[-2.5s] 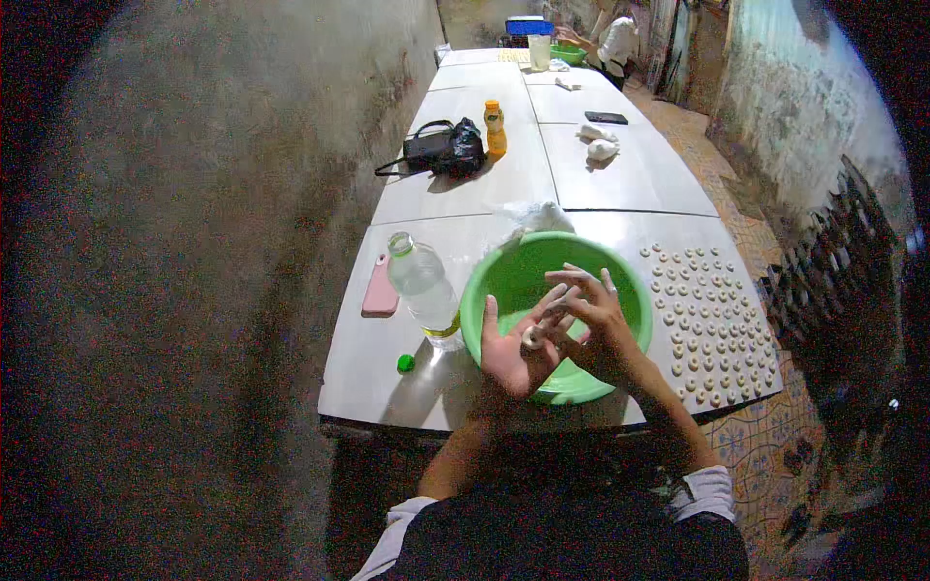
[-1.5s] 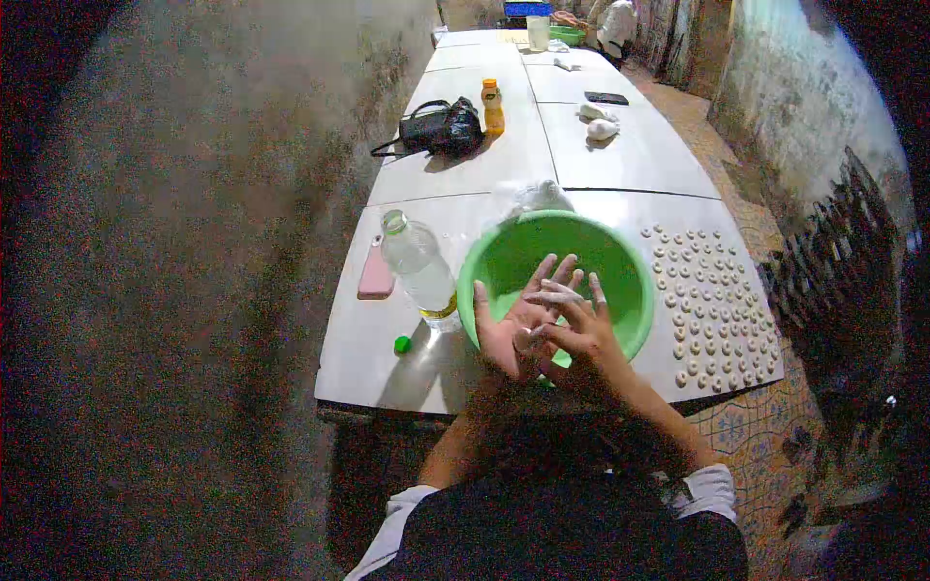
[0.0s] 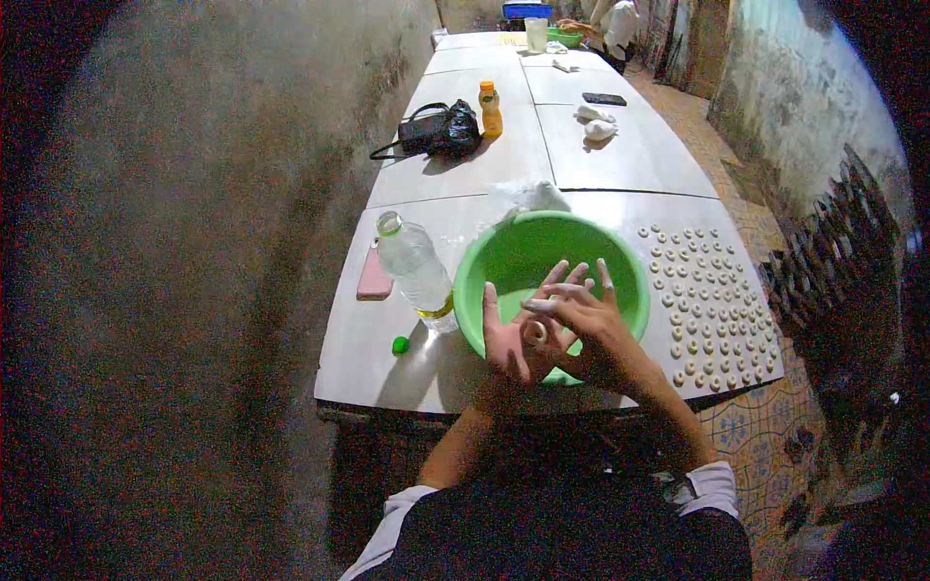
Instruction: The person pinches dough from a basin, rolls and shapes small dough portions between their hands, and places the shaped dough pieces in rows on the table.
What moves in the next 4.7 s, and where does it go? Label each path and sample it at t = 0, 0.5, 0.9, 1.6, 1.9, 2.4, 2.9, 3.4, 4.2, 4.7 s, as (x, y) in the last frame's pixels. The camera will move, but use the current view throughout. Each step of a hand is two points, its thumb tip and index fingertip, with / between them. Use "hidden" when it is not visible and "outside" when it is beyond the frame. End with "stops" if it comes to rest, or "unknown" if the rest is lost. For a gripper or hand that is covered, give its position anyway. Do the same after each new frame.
small dough ring: (535, 333) (536, 331) (537, 329) (531, 331) (529, 333) (527, 333) (533, 324) (513, 291) (522, 281) (526, 289)
left hand: (484, 275)/(569, 259) (486, 272)/(566, 257) (493, 273)/(573, 254) (492, 276)/(564, 264) (488, 282)/(565, 261) (491, 277)/(572, 267) (490, 272)/(566, 259) (463, 236)/(546, 223) (485, 225)/(566, 218) (498, 242)/(553, 238)
right hand: (550, 335)/(531, 301) (550, 341)/(548, 320) (546, 341)/(538, 325) (542, 329)/(529, 298) (542, 337)/(524, 307) (540, 340)/(531, 325) (543, 337)/(535, 322) (546, 295)/(545, 238) (539, 280)/(519, 251) (543, 287)/(531, 274)

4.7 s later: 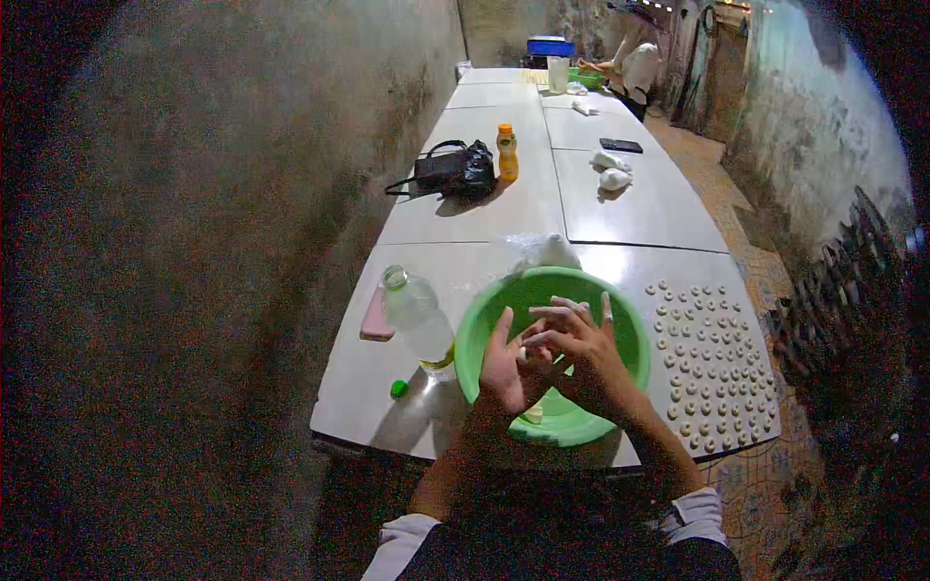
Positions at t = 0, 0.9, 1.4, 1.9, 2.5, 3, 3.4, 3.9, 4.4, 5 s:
small dough ring: (526, 354) (516, 376) (510, 375) (511, 380) (519, 382) (522, 381) (516, 384) (525, 385) (515, 385) (517, 388)
left hand: (502, 304)/(557, 305) (471, 300)/(559, 282) (470, 302)/(551, 290) (469, 303)/(552, 292) (475, 313)/(559, 304) (482, 314)/(568, 305) (474, 314)/(554, 302) (485, 320)/(553, 313) (472, 321)/(544, 304) unknown
right hand: (543, 354)/(532, 341) (531, 389)/(517, 361) (519, 385)/(515, 371) (530, 379)/(524, 364) (531, 377)/(524, 362) (536, 390)/(522, 367) (542, 383)/(535, 355) (531, 368)/(538, 352) (532, 401)/(523, 372) (529, 394)/(525, 378)

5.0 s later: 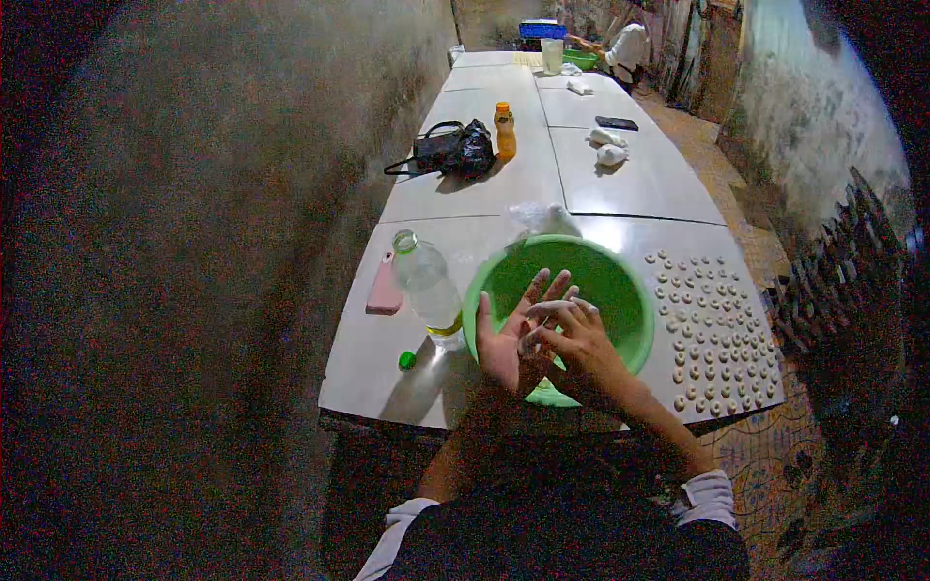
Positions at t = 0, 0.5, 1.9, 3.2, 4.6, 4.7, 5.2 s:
small dough ring: (527, 346) (522, 346) (525, 343) (511, 333) (512, 357) (510, 358) (505, 361)
right hand: (539, 352)/(535, 335) (530, 350)/(534, 324) (541, 350)/(534, 325) (518, 338)/(515, 323) (525, 368)/(520, 337) (521, 362)/(515, 334) (515, 367)/(505, 331)

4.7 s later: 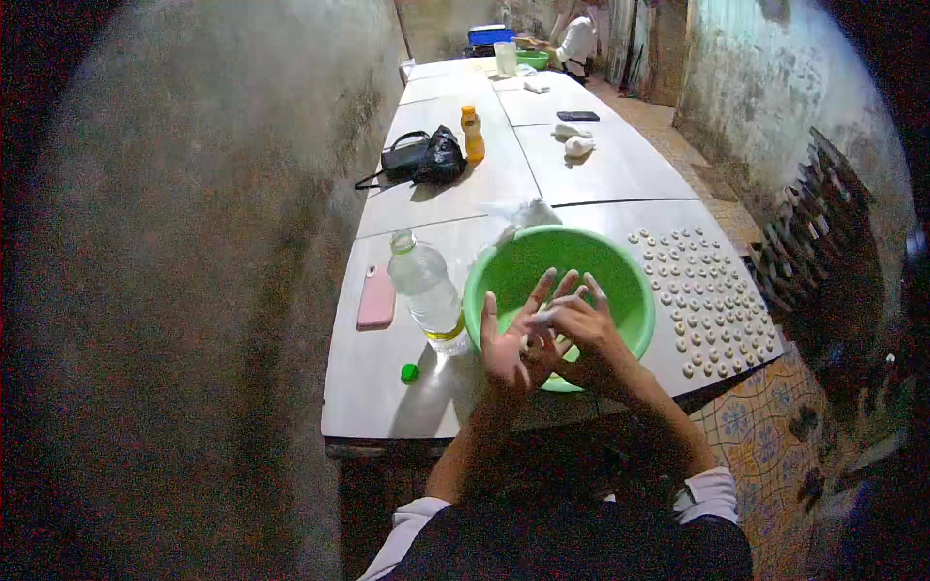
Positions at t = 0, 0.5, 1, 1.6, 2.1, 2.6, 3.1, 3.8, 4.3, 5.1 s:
small dough ring: (530, 346) (525, 350) (534, 351) (682, 354) (748, 357) (713, 311) (658, 314) stops
larger lump of dough: hidden hidden hidden (550, 359) (550, 359) (550, 359) (550, 359) (550, 359) (543, 360) (565, 287)
right hand: (541, 349)/(532, 320) (534, 355)/(520, 319) (548, 350)/(528, 331) (685, 365)/(686, 342) (753, 360)/(753, 343) (706, 312)/(708, 303) (675, 324)/(671, 307) (674, 308)/(672, 288) (543, 355)/(534, 352) (585, 292)/(586, 284)

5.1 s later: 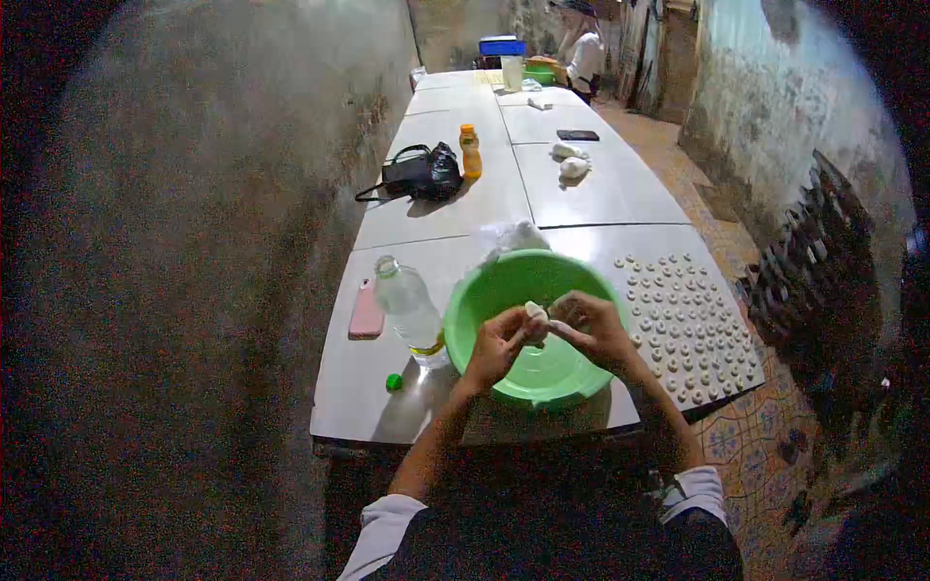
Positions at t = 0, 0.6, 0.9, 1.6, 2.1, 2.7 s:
larger lump of dough: (535, 315) (528, 331) (525, 334) (518, 345) (523, 350) (520, 364)
left hand: (535, 317)/(541, 314) (542, 331)/(538, 312) (539, 329)/(538, 318) (535, 337)/(536, 331) (538, 341)/(538, 338) (524, 314)/(524, 306)
right hand: (552, 321)/(555, 313) (545, 325)/(542, 312) (552, 323)/(548, 317) (543, 349)/(537, 329) (554, 346)/(553, 336) (580, 322)/(574, 302)

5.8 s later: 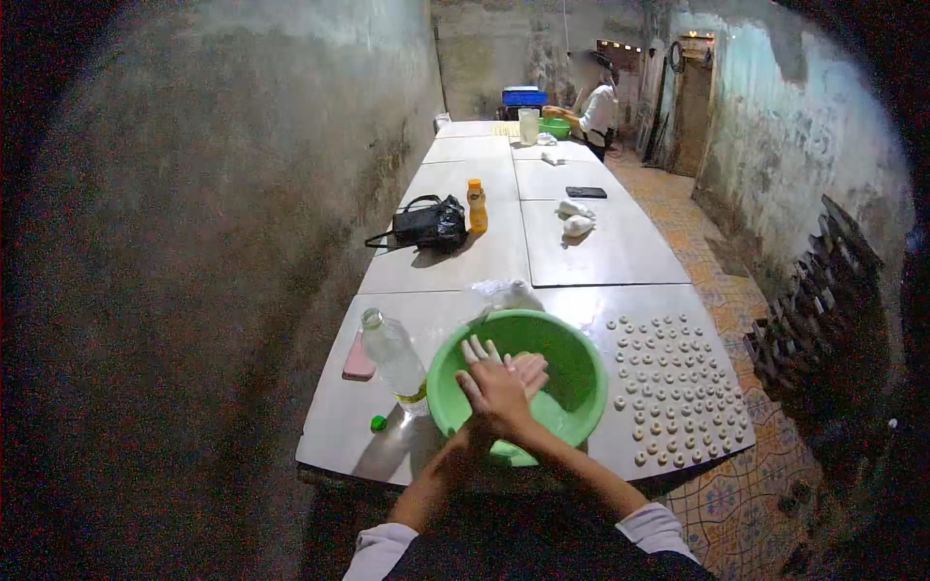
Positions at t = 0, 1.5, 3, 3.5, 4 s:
left hand: (490, 355)/(520, 343) (440, 362)/(506, 347) stops
right hand: (473, 358)/(483, 339) (483, 446)/(479, 388) (490, 454)/(475, 406) (493, 427)/(492, 398) (497, 425)/(500, 386)

